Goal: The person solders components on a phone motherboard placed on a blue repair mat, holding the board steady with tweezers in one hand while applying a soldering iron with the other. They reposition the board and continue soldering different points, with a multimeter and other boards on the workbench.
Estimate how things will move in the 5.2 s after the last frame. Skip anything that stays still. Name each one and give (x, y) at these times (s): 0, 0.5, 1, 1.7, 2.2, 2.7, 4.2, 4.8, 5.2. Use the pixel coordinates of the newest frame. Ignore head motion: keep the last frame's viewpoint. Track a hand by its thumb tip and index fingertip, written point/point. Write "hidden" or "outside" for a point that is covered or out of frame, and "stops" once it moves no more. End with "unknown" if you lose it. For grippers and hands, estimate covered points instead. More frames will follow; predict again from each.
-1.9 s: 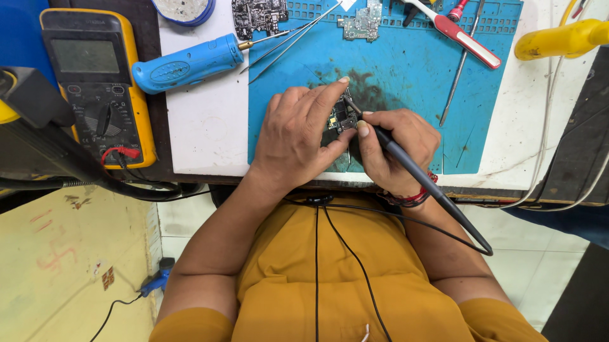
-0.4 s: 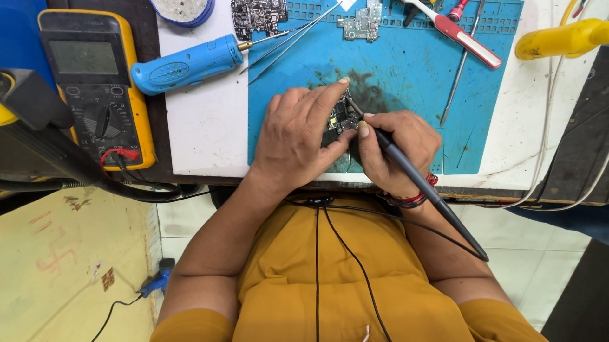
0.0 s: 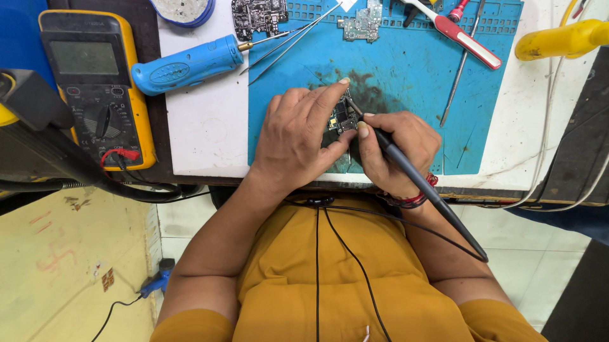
dark grey corded soldering iron: (406, 163) (406, 164) (406, 164) (404, 164) (405, 165) (405, 165) (411, 163) (420, 152) (408, 152)
metal tweezers: (290, 42) (290, 42) (290, 42) (290, 42) (290, 42) (290, 42) (290, 42) (296, 28) (292, 25)
left hand: (351, 135)/(344, 79) (351, 135)/(343, 80) (350, 135)/(343, 78) (349, 136)/(343, 79) (349, 136)/(342, 79) (350, 136)/(342, 79) (350, 136)/(342, 78) (290, 46)/(285, 31) (289, 37)/(283, 27)
right hand: (363, 122)/(372, 120) (363, 123)/(371, 121) (362, 123)/(371, 121) (360, 124)/(370, 121) (361, 125)/(370, 122) (362, 124)/(370, 123) (370, 121)/(377, 120) (378, 109)/(385, 104) (372, 109)/(380, 93)

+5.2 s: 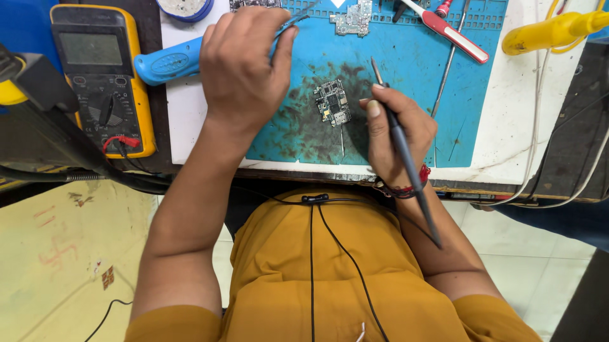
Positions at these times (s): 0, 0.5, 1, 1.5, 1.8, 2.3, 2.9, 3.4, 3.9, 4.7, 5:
dark grey corded soldering iron: (402, 147) (345, 128) (438, 102) (465, 95) (361, 92) (371, 85) (425, 72) (410, 93) (441, 92) (431, 108) (433, 105)
phone motherboard with central black chip: (332, 103) (318, 91) (320, 94) (320, 94) (320, 94) (326, 79) (326, 81) stops
metal tweezers: (288, 23) (235, 70) (311, 13) (327, 15) (307, 4) (316, 14) (324, 21) (317, 10) stops
left hand: (286, 34)/(280, 25) (280, 66)/(275, 50) (314, 1)/(319, 1) outside/(325, 2) outside outside/(310, 12) outside/(322, 14) (333, 30)/(330, 20) (335, 33)/(331, 24) stops
right hand: (367, 105)/(374, 89) (319, 114)/(333, 77) (411, 65)/(423, 37) (432, 59)/(450, 17) (328, 127)/(359, 44) (337, 95)/(367, 32) (395, 46)/(402, 12) (381, 65)/(387, 37) (389, 75)/(388, 72) (376, 94)/(380, 96) (377, 89)/(381, 91)

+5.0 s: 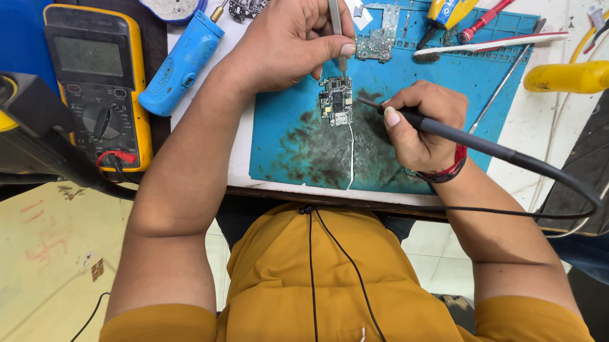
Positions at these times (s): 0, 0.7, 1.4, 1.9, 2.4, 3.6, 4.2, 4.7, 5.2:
dark grey corded soldering iron: (445, 131) (437, 131) (436, 134) stops
left hand: (354, 47)/(350, 38) (353, 56)/(347, 51) (354, 58)/(347, 51) (352, 58)/(347, 50) (350, 59)/(346, 52) (353, 58)/(348, 50) stops
right hand: (389, 108)/(393, 111) (383, 106)/(386, 104) stops

